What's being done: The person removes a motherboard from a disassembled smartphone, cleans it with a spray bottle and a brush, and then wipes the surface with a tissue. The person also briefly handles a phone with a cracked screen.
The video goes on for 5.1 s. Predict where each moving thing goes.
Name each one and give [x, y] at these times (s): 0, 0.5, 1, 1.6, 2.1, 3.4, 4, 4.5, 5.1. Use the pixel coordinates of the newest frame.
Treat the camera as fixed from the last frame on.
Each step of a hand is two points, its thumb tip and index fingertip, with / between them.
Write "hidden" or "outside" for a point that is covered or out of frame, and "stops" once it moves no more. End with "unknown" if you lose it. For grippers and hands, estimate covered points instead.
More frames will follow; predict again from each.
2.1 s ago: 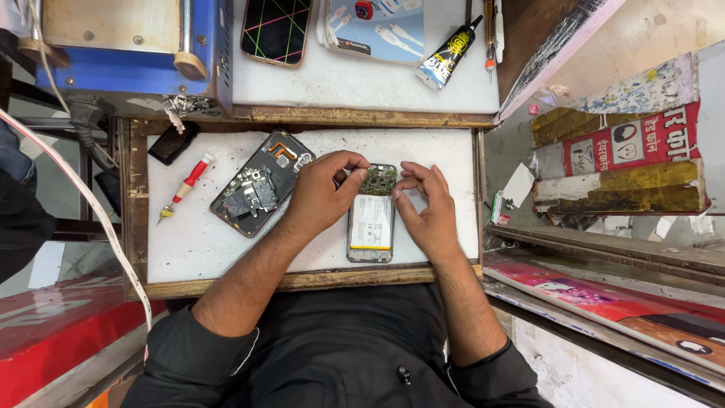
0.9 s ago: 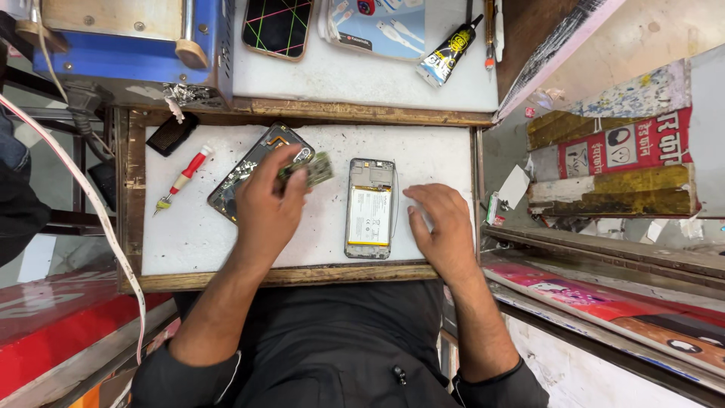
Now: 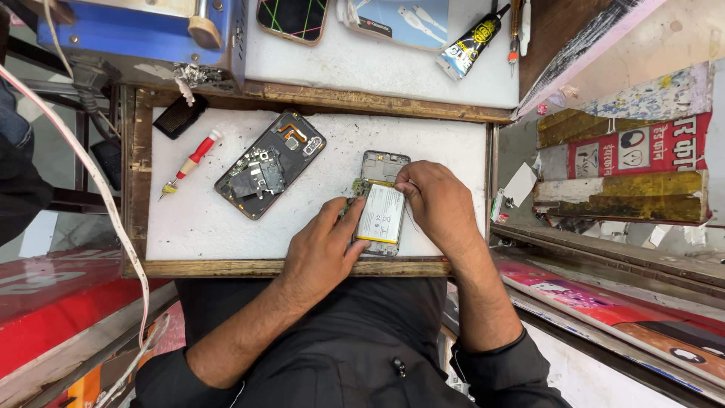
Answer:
green phone motherboard: [358, 189] [348, 185] [334, 166] [324, 189] [299, 182] [290, 169] stops
white phone battery: [382, 213] [381, 212] [431, 174] [426, 170] stops
silver phone frame: [382, 203] [381, 196] [377, 177] [373, 156] stops
left hand: [366, 249]/[359, 200] [368, 238]/[349, 195] [355, 214]/[340, 174] [317, 212]/[304, 175] [280, 197]/[268, 168] [280, 182]/[273, 167] [277, 183]/[268, 169] [280, 179]/[266, 167] [278, 176]/[270, 161]
right hand: [399, 185]/[403, 183] [402, 194]/[409, 187] [455, 164]/[464, 148] [427, 193]/[426, 169] [321, 180]/[319, 166] [300, 171]/[293, 153] [304, 168]/[298, 147] [308, 168]/[301, 147] [307, 170]/[304, 142]

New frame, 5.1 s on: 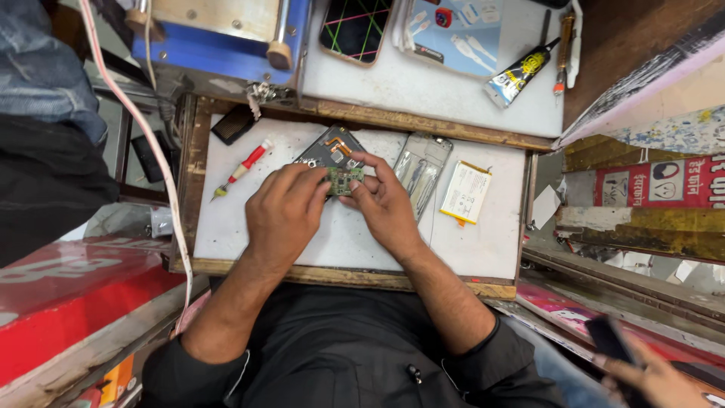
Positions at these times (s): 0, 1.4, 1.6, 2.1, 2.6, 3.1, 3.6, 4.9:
green phone motherboard: [342, 179] [350, 197] [366, 197] [373, 204] [409, 180] [384, 183] [369, 207] [382, 207]
left hand: [327, 186]/[323, 171] [341, 212]/[340, 206] [349, 215]/[346, 186] [356, 195]/[364, 173] [365, 214]/[368, 187] [370, 211]/[371, 195] [349, 214]/[345, 206] [282, 173]/[277, 161]
right hand: [352, 182]/[352, 154] [375, 191]/[360, 201] [387, 209]/[378, 218] [373, 228]/[350, 224] [416, 203]/[376, 198] [381, 203]/[370, 219] [378, 213]/[382, 207] [369, 217]/[379, 208]

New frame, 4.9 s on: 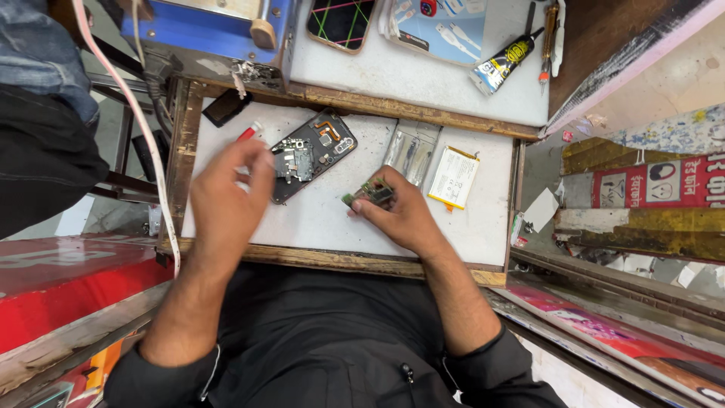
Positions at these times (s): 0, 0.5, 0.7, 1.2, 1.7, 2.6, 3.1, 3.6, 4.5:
green phone motherboard: [370, 196] [388, 172] [385, 172] [384, 176] [381, 172] [383, 173] [385, 175] [383, 181] [391, 173]
wide dark metal blade: hidden [254, 81] [236, 101] [261, 93] [361, 178] [366, 174] hidden hidden [239, 64]
left hand: [269, 157]/[264, 146] [249, 85]/[237, 89] [215, 94]/[200, 90] [258, 100]/[253, 84] [362, 179]/[361, 166] [368, 180]/[366, 172] [369, 181]/[368, 172] [364, 188]/[364, 175] [253, 89]/[243, 89]
right hand: [357, 205]/[368, 197] [389, 177]/[382, 176] [387, 178]/[378, 169] [385, 185]/[375, 166] [380, 183]/[375, 163] [381, 184]/[375, 169] [382, 184]/[374, 174] [382, 188]/[376, 180] [387, 181]/[386, 169]

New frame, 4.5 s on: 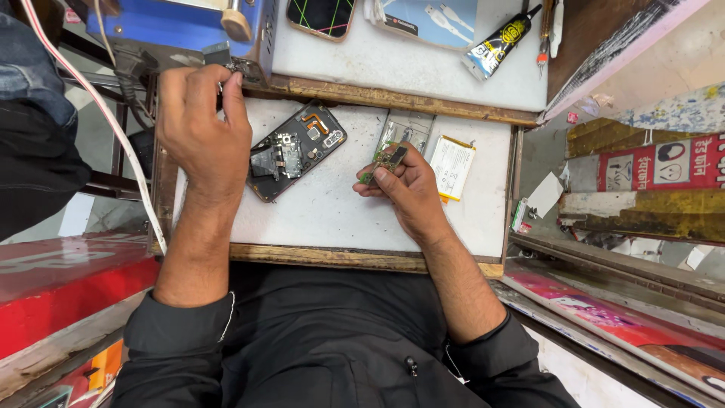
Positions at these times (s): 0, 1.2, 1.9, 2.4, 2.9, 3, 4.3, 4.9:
green phone motherboard: [385, 162] [387, 181] [384, 167] [381, 166] stops
thin metal blade: hidden [357, 192] [359, 178] [367, 173] [365, 175] [365, 174] hidden hidden
left hand: [235, 80]/[223, 81] [357, 192]/[357, 182] [355, 180]/[360, 169] [359, 175]/[364, 162] stops
right hand: [380, 170]/[380, 157] [392, 184]/[390, 178] [380, 175]/[377, 168] [377, 176]/[373, 168] stops

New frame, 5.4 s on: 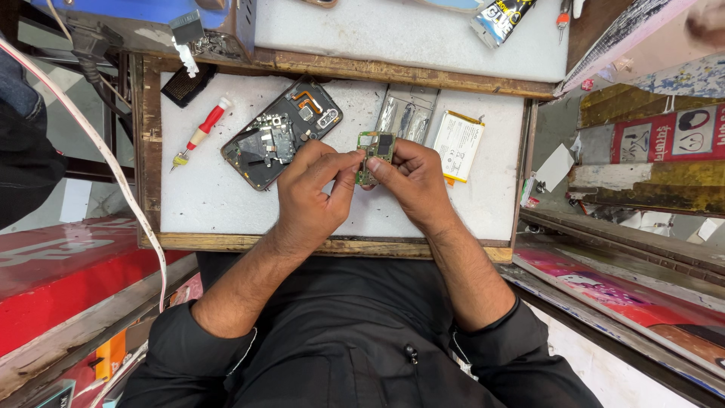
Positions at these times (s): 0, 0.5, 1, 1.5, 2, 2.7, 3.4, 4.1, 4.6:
green phone motherboard: [375, 153] [378, 156] [377, 157] [378, 159] [385, 167] [394, 182] [394, 170] [386, 165] [379, 162]
thin metal blade: hidden hidden hidden hidden [345, 182] [359, 207] [362, 187] [352, 173] [349, 170]
left hand: [357, 163]/[360, 152] [355, 166]/[360, 155] [358, 167]/[362, 158] [356, 170]/[355, 166] [345, 185]/[345, 164] [362, 209]/[366, 194] [358, 189]/[352, 184] [348, 181]/[342, 171] [345, 171]/[347, 161]
right hand: [371, 163]/[364, 155] [374, 165]/[365, 157] [373, 166]/[366, 156] [376, 167]/[372, 158] [388, 175]/[379, 165] [399, 188]/[389, 182] [392, 174]/[401, 166] [394, 166]/[383, 166] [372, 171]/[381, 161]

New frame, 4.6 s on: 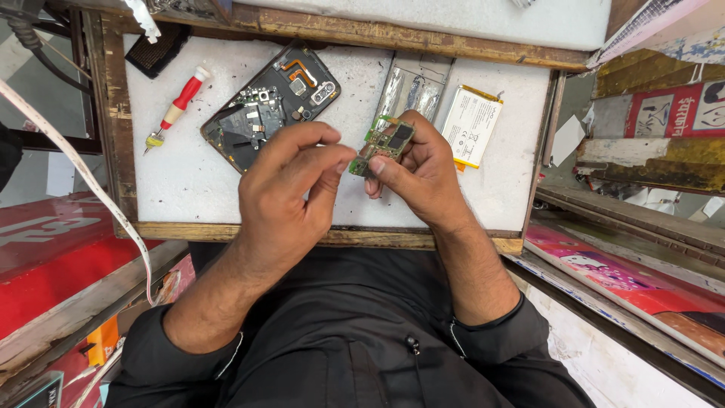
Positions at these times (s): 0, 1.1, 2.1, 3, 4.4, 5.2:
green phone motherboard: [382, 146] [379, 145] [377, 149] [379, 148] [397, 144] [393, 147]
thin metal blade: [348, 160] [367, 158] [365, 165] [368, 161] hidden hidden
left hand: [342, 160]/[345, 149] [357, 166]/[366, 148] [355, 168]/[358, 161] [363, 165]/[369, 155] [376, 166]/[371, 153] [369, 155]/[362, 149]
right hand: [374, 157]/[384, 145] [383, 153]/[372, 146] [381, 158]/[369, 150] [382, 158]/[369, 152] [392, 159]/[387, 148] [380, 160]/[380, 156]

